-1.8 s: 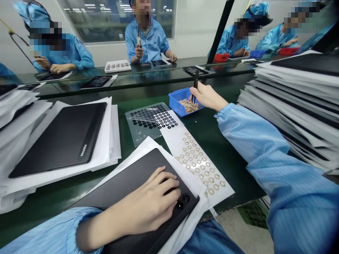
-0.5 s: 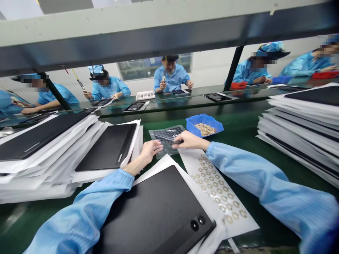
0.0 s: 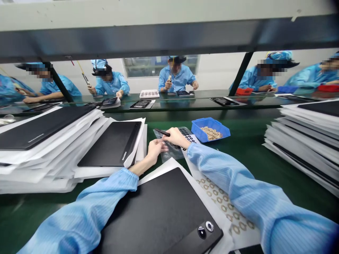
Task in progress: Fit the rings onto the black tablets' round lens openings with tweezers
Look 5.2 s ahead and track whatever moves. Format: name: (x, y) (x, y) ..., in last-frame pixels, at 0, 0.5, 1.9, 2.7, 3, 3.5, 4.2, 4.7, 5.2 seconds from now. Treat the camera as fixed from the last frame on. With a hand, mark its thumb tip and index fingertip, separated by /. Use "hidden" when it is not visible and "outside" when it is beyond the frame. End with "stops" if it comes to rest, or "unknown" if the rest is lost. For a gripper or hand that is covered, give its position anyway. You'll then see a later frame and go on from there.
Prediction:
black tweezers: (163, 133) (165, 134) (216, 209) (239, 154) (224, 137) (249, 222) (252, 227) (254, 229) (250, 225)
left hand: (164, 137)/(165, 138) (164, 139)/(165, 140) (187, 191)/(189, 192) (190, 221)/(211, 224) (192, 223)/(210, 226) (194, 226)/(206, 235) (192, 225)/(205, 235) (191, 226)/(204, 235) (193, 224)/(205, 234)
right hand: (160, 138)/(164, 139) (161, 140)/(166, 142) (212, 222)/(215, 230) (224, 147)/(234, 172) (218, 128)/(216, 151) (227, 218)/(226, 217) (220, 219)/(224, 222) stops

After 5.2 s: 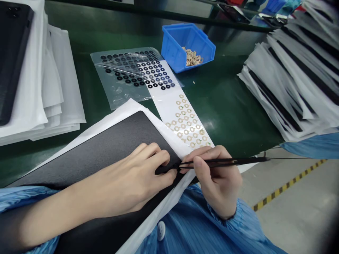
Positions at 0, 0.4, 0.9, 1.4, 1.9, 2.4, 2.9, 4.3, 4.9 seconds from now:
black tweezers: (224, 162) (227, 164) (224, 158) (224, 161) (226, 162) (228, 162) (228, 158) (166, 103) (215, 44)
black tablet on white sleeve: (103, 180) (103, 180) (103, 180) (103, 180) (103, 180) (103, 180) (103, 180) (116, 192) (6, 138)
left hand: (159, 174)/(172, 176) (158, 176)/(173, 176) (160, 176)/(172, 176) (160, 177)/(171, 177) (159, 177)/(171, 177) (159, 176)/(170, 178) (160, 171)/(168, 173) (130, 111)/(121, 116) unknown
right hand: (192, 161)/(196, 165) (191, 160)/(197, 163) (191, 161)/(194, 163) (190, 163)/(194, 162) (191, 165)/(195, 163) (190, 165)/(194, 164) (201, 162)/(202, 162) (151, 116)/(163, 126) (198, 31)/(192, 86)

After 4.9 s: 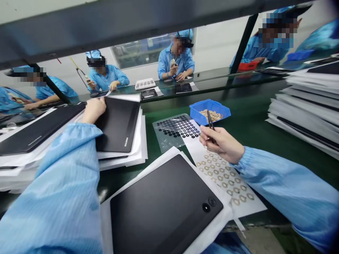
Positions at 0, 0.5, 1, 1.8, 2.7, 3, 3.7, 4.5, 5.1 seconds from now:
black tweezers: (211, 126) (237, 134) (224, 131) (232, 174) (234, 175) (235, 177) (239, 176) (249, 186) (246, 181)
black tablet on white sleeve: (130, 157) (114, 134) stops
right hand: (200, 126)/(207, 140) (218, 132)/(224, 138) (213, 130)/(219, 133) (217, 173)/(222, 178) (217, 175)/(223, 181) (216, 179)/(225, 185) (222, 179)/(228, 184) (221, 189)/(227, 188) (229, 187)/(233, 191)

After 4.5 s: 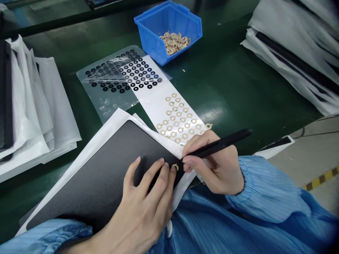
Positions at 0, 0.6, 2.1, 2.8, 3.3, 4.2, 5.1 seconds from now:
black tweezers: (216, 146) (215, 143) (121, 95) (122, 66) (107, 71) (128, 62) (187, 147)
gold adhesive ring: (175, 167) (180, 178) hidden hidden hidden hidden hidden
black lens ring: hidden hidden hidden hidden hidden (127, 97) (175, 166)
left hand: (172, 189)/(176, 170) (173, 192)/(173, 178) (72, 86)/(76, 86) (94, 76)/(103, 80) (99, 78)/(106, 81) unknown
right hand: (182, 159)/(189, 156) (192, 157)/(197, 161) (121, 102)/(126, 101) (114, 83)/(119, 86) (101, 83)/(109, 86) (123, 94)/(132, 100) (176, 165)/(180, 168)

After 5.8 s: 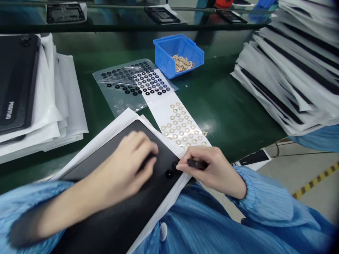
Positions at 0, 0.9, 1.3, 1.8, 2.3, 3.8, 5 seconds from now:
black tweezers: (196, 164) (205, 143) (206, 145) (137, 66) (132, 68) (181, 80) (194, 89)
black tablet on white sleeve: (117, 189) (117, 189) (117, 189) (117, 189) (112, 203) outside (0, 88)
left hand: (153, 155)/(158, 154) (160, 183)/(178, 168) (161, 183)/(166, 178) (163, 185)/(159, 184) (136, 147)/(138, 143) outside (170, 122)/(171, 115)
right hand: (179, 162)/(185, 168) (184, 155)/(186, 153) (185, 156)/(189, 156) (117, 86)/(128, 89) (119, 82)/(131, 95) (159, 61)/(166, 97) (178, 90)/(184, 94)

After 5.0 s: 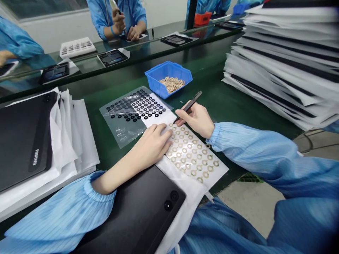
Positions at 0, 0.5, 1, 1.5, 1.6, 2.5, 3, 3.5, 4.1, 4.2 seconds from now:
black tweezers: (188, 107) (190, 147) (186, 163) (188, 163) (188, 163) (206, 170) (208, 178) (226, 49) (153, 110) (140, 130)
gold adhesive ring: hidden (177, 182) (172, 198) (173, 198) (173, 197) (173, 195) (172, 196) (183, 89) hidden hidden
left hand: (171, 141)/(171, 133) (164, 150)/(166, 140) (162, 217)/(172, 210) (161, 217)/(173, 209) (161, 216)/(172, 210) (166, 211)/(176, 196) (161, 204)/(167, 195) (158, 198)/(165, 195) (117, 137)/(113, 134) (114, 133)/(108, 132)
right hand: (173, 111)/(180, 113) (178, 149)/(184, 153) (173, 172)/(181, 174) (173, 172)/(181, 174) (174, 172)/(181, 173) (185, 185)/(187, 180) (181, 194)/(186, 189) (204, 55)/(200, 61) (148, 114)/(149, 116) (140, 136)/(140, 133)

